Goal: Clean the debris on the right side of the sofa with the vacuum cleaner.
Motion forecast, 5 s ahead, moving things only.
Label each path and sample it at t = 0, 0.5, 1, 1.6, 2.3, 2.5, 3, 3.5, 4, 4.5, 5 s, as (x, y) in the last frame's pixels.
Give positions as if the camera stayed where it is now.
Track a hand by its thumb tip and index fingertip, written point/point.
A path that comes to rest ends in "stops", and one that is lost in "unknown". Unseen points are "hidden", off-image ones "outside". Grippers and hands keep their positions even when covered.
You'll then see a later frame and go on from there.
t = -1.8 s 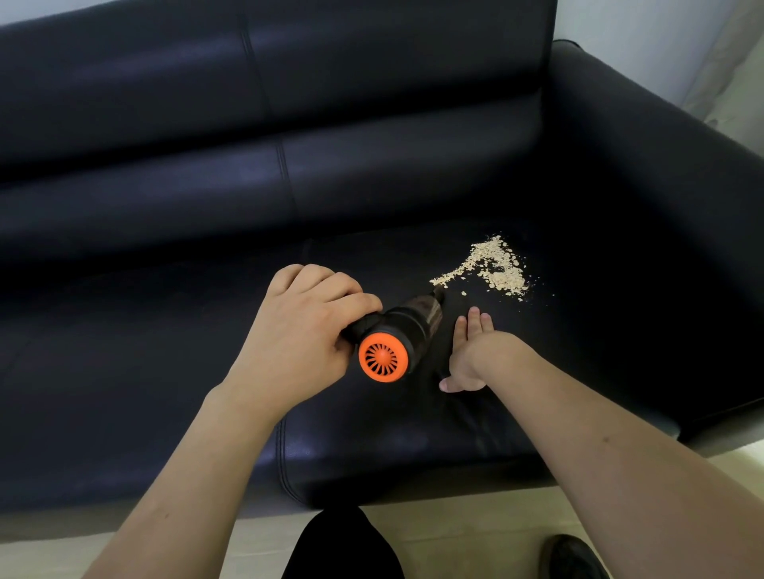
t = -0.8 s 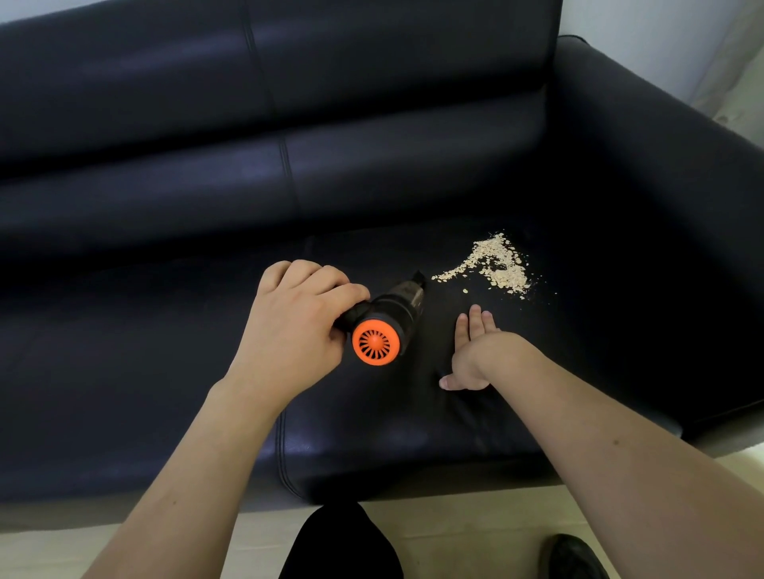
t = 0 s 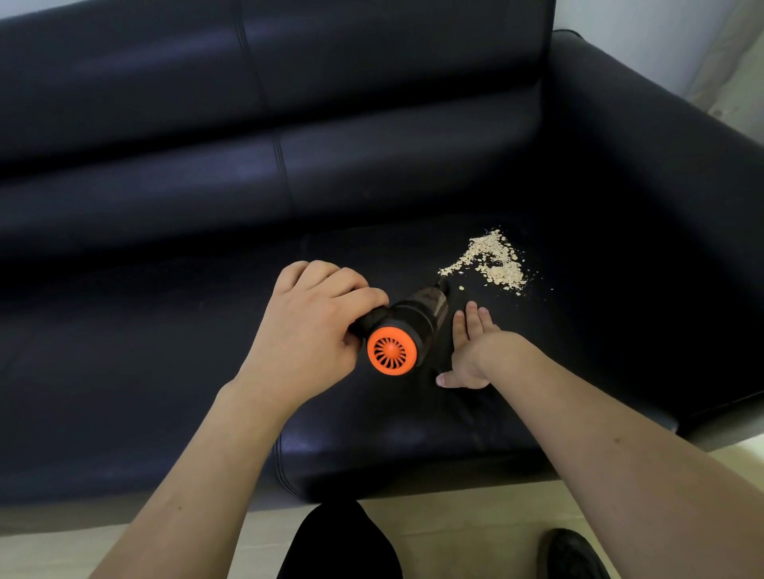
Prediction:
black and orange handheld vacuum cleaner: (403, 331) (433, 340) (484, 350) (526, 347) (431, 389) (407, 408) (428, 371) (522, 316) (539, 308) (531, 283) (531, 265)
left hand: (347, 327)/(378, 300) (376, 336)/(409, 308) (423, 340)/(459, 316) (467, 330)/(500, 315) (366, 373)/(418, 351) (345, 393)/(392, 370) (361, 361)/(406, 336) (469, 299)/(500, 283) (498, 285)/(516, 277) (480, 271)/(510, 251) (485, 258)/(511, 234)
right hand: (438, 375)/(461, 308) (480, 386)/(538, 307) (499, 379)/(585, 334) (511, 384)/(599, 325) (531, 426)/(587, 325) (528, 426)/(578, 333) (530, 420)/(570, 333) (540, 372)/(584, 298) (541, 373)/(577, 289) (542, 368)/(569, 290) (547, 357)/(560, 296)

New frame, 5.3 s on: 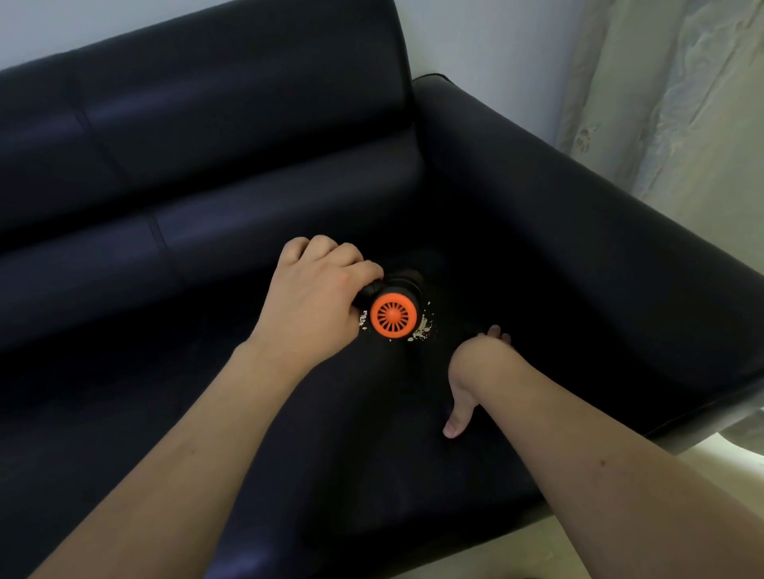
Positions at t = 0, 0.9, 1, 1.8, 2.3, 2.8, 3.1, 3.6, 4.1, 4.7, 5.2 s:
black and orange handheld vacuum cleaner: (394, 302) (371, 240) (371, 239) (367, 245) (354, 257) (346, 265) (355, 263) (367, 265) (364, 270) (369, 293) (372, 294)
left hand: (351, 298)/(375, 271) (355, 209)/(388, 211) (355, 208)/(388, 211) (349, 214)/(380, 215) (335, 227)/(368, 226) (322, 235)/(357, 233) (333, 234)/(367, 232) (347, 231)/(378, 236) (347, 235)/(377, 242) (357, 248)/(385, 259) (358, 248)/(388, 258)
right hand: (464, 407)/(471, 332) (468, 398)/(478, 328) (471, 394)/(479, 328) (461, 400)/(466, 326) (435, 434)/(457, 334) stops

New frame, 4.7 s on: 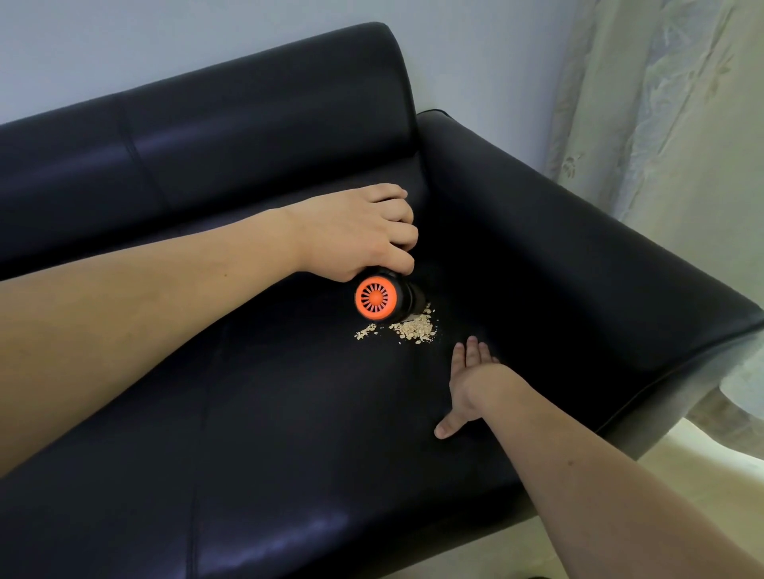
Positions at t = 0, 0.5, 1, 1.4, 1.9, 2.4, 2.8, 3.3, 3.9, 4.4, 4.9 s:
black and orange handheld vacuum cleaner: (386, 295) (388, 295) (392, 305) (392, 317) (384, 328) (386, 339) (369, 351) (361, 353) (334, 355) (284, 365) (260, 369)
left hand: (376, 256)/(399, 266) (378, 256)/(402, 265) (382, 265)/(405, 275) (385, 272)/(407, 284) (375, 280)/(400, 293) (380, 289)/(404, 301) (362, 300)/(389, 312) (355, 299)/(380, 312) (325, 304)/(351, 315) (267, 321)/(294, 325) (244, 329)/(270, 330)
right hand: (439, 427)/(461, 338) (441, 427)/(461, 338) (441, 426)/(462, 338) (442, 427)/(464, 338) (442, 427)/(465, 342) (442, 427)/(468, 343) (443, 426)/(466, 346) (444, 427)/(467, 346) (443, 428)/(460, 346) (415, 436)/(452, 349) (397, 438)/(438, 351)

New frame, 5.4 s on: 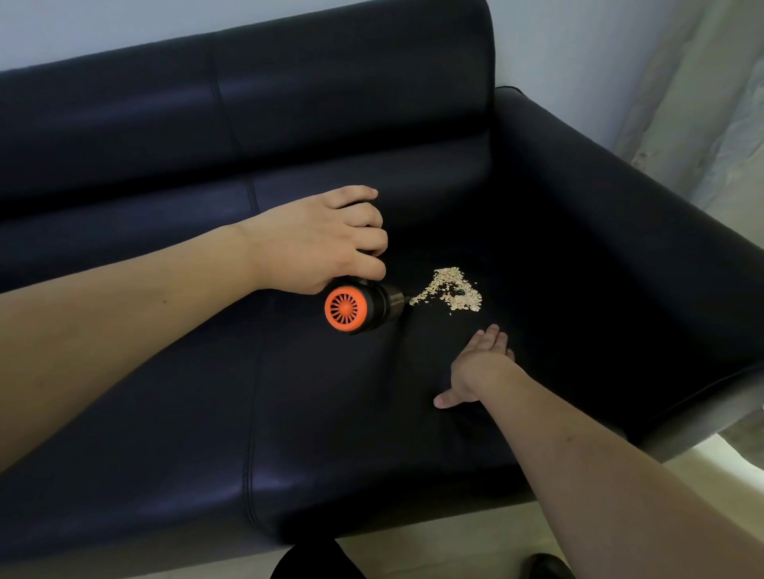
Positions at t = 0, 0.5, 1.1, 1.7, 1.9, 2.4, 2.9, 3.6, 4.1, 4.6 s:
black and orange handheld vacuum cleaner: (359, 304) (360, 306) (363, 309) (366, 300) (370, 302) (373, 306) (377, 305) (380, 300) (389, 302) (376, 352)
left hand: (352, 263)/(371, 270) (354, 264)/(373, 271) (357, 270)/(376, 275) (358, 260)/(377, 267) (362, 261)/(381, 268) (367, 265)/(386, 271) (372, 261)/(388, 270) (369, 257)/(389, 266) (380, 259)/(399, 266) (371, 296)/(389, 305)
right hand: (437, 402)/(485, 326) (437, 400)/(485, 326) (437, 400)/(486, 326) (438, 401)/(485, 327) (438, 401)/(485, 327) (438, 401)/(486, 327) (437, 400)/(485, 326) (437, 400)/(485, 326) (437, 399)/(486, 327) (481, 374)/(490, 332)

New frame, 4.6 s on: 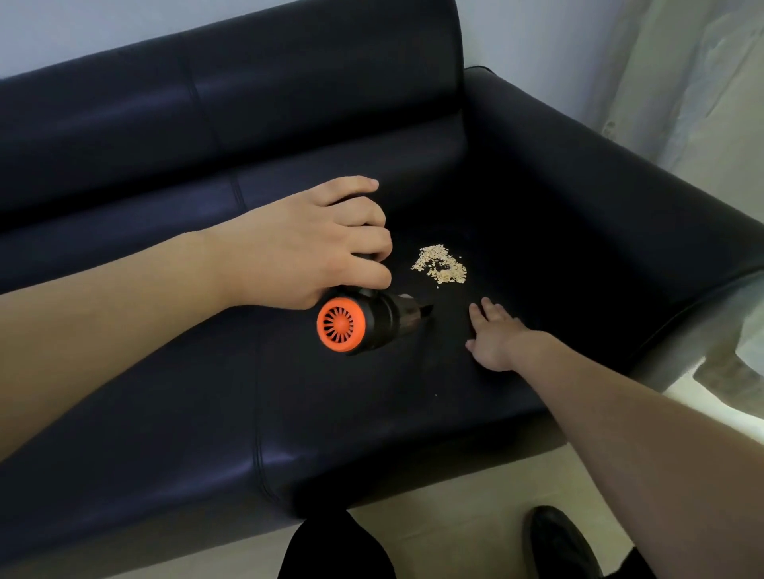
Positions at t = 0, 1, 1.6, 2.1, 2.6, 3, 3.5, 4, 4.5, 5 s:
black and orange handheld vacuum cleaner: (365, 319) (360, 466) (377, 350) (399, 300) (409, 299) (422, 288) (432, 286) (434, 288) (438, 287) (450, 286)
left hand: (356, 267)/(374, 276) (356, 396)/(383, 405) (353, 303)/(378, 311) (369, 262)/(397, 266) (384, 263)/(410, 266) (396, 249)/(423, 253) (408, 247)/(434, 251) (411, 249)/(437, 253) (415, 248)/(441, 252) (427, 247)/(452, 251)
right hand: (470, 342)/(477, 303) (509, 394)/(490, 334) (482, 351)/(478, 311) (466, 320)/(490, 289) stops

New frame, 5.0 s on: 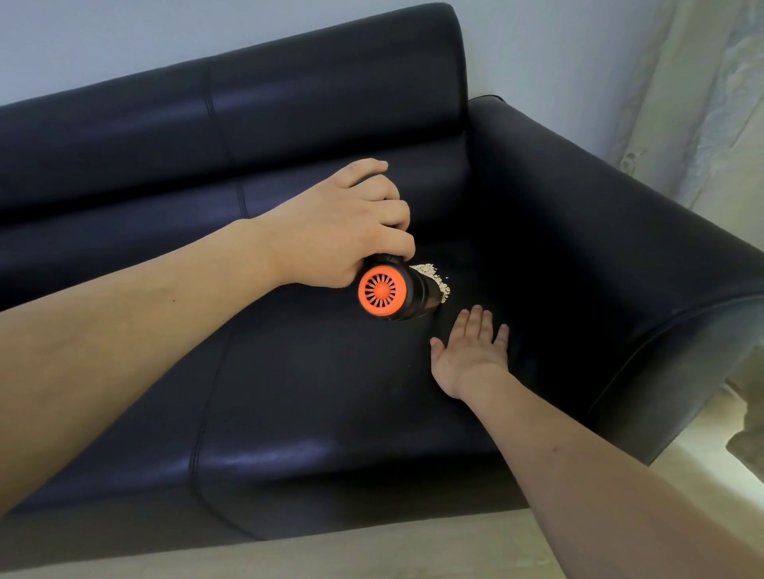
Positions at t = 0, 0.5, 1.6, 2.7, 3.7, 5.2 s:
black and orange handheld vacuum cleaner: (395, 290) (403, 288) (413, 279) (400, 284) (376, 294) (388, 263)
left hand: (372, 246)/(400, 253) (380, 244)/(408, 251) (390, 238)/(418, 245) (374, 242)/(404, 250) (348, 250)/(379, 258) (348, 234)/(388, 232)

